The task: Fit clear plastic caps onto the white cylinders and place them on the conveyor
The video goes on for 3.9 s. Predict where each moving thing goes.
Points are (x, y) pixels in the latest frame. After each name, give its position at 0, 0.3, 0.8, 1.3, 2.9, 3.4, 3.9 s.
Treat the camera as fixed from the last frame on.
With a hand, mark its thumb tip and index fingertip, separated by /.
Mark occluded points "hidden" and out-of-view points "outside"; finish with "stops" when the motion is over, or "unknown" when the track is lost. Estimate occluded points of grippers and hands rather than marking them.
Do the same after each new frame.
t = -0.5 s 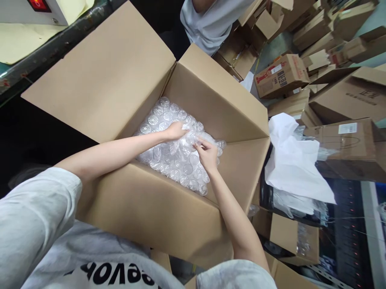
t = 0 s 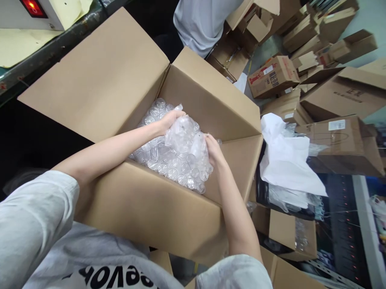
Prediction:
clear plastic bag of caps: (186, 137) (183, 139) (189, 142) (192, 141) (186, 159) (195, 145) (198, 151)
left hand: (187, 121)/(186, 127) (188, 127)/(187, 133) (190, 141)/(192, 139) (179, 135)/(183, 137) (190, 154)/(188, 149) (199, 131)/(199, 131) (186, 151)/(190, 151)
right hand: (203, 132)/(202, 138) (201, 126)/(186, 130) (199, 124)/(193, 124) (202, 148)/(204, 149) (185, 152)/(187, 153) (195, 153)/(199, 155) unknown

